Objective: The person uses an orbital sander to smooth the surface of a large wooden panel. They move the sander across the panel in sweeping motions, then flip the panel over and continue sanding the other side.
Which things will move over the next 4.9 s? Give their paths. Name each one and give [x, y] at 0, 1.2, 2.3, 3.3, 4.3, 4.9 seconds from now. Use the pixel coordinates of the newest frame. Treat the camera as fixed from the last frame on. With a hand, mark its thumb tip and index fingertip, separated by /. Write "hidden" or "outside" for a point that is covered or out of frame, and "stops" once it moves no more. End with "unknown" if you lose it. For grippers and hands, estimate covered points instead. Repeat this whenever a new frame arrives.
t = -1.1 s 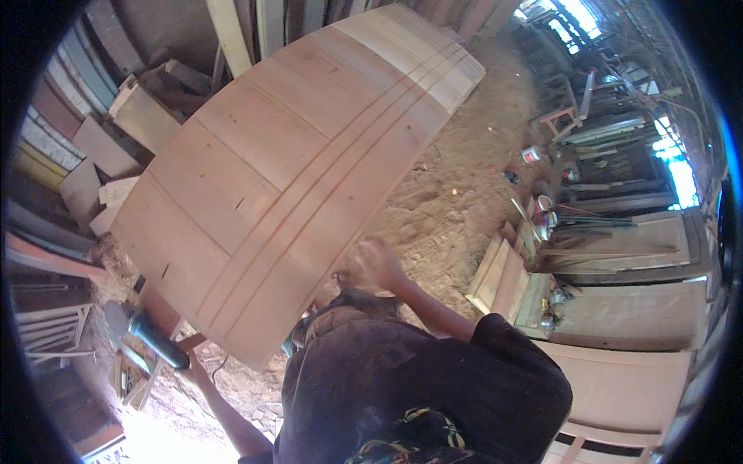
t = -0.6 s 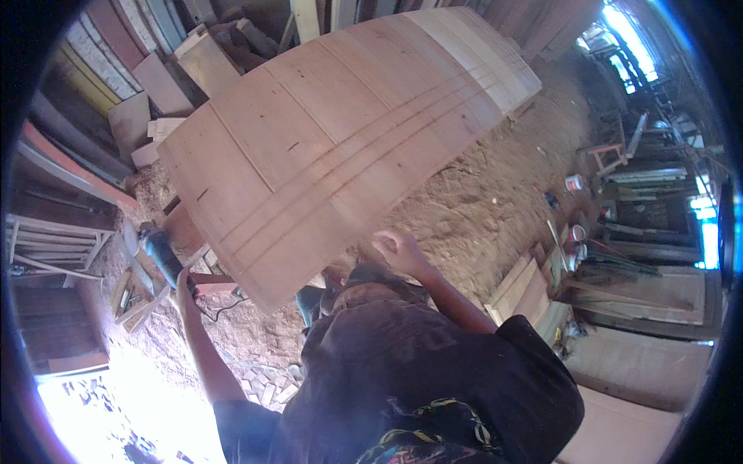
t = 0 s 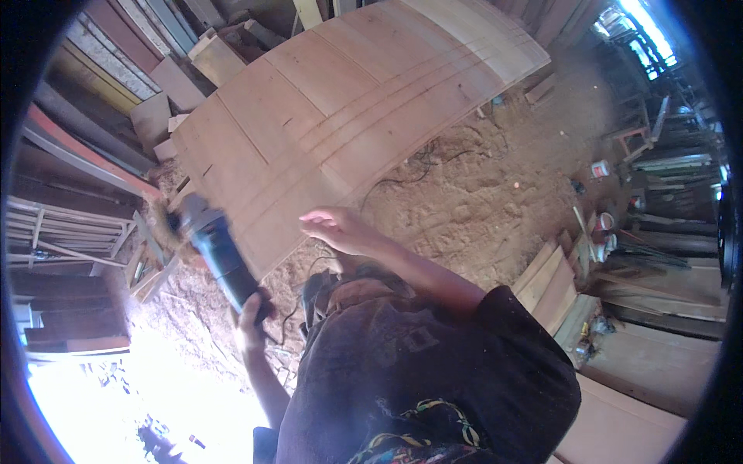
blue angle grinder sander with yellow pad: [217, 249] [356, 209] [360, 231] [432, 173] [326, 224] [405, 150]
left hand: [254, 295]/[254, 284] [376, 282]/[354, 255] [257, 272]/[274, 264] [260, 271]/[270, 268] [275, 267]/[284, 259] [279, 272]/[284, 267]
right hand: [305, 225]/[302, 222] [379, 188]/[347, 210] [355, 248]/[369, 224] [421, 187]/[434, 178] [320, 248]/[329, 225] [395, 165]/[408, 150]

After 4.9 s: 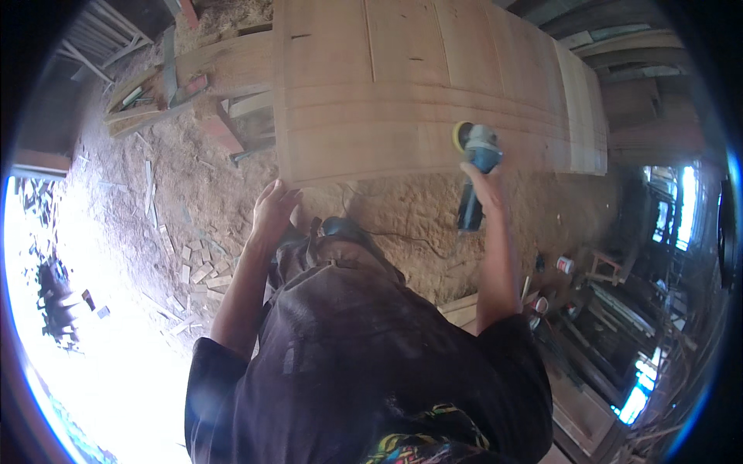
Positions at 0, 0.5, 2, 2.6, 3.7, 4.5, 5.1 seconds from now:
blue angle grinder sander with yellow pad: [481, 161] [386, 141] [464, 135] [441, 123] [485, 124] [519, 145] [475, 139]
left hand: [290, 184]/[294, 181] [282, 181]/[295, 178] [279, 186]/[290, 186] [278, 188]/[287, 189] [263, 193]/[271, 193] [251, 193]/[257, 191] [262, 190]/[268, 185]
right hand: [464, 165]/[477, 159] [373, 158]/[390, 140] [445, 142]/[459, 136] [427, 134]/[442, 125] [473, 130]/[483, 125] [506, 147]/[511, 146] [460, 150]/[470, 145]

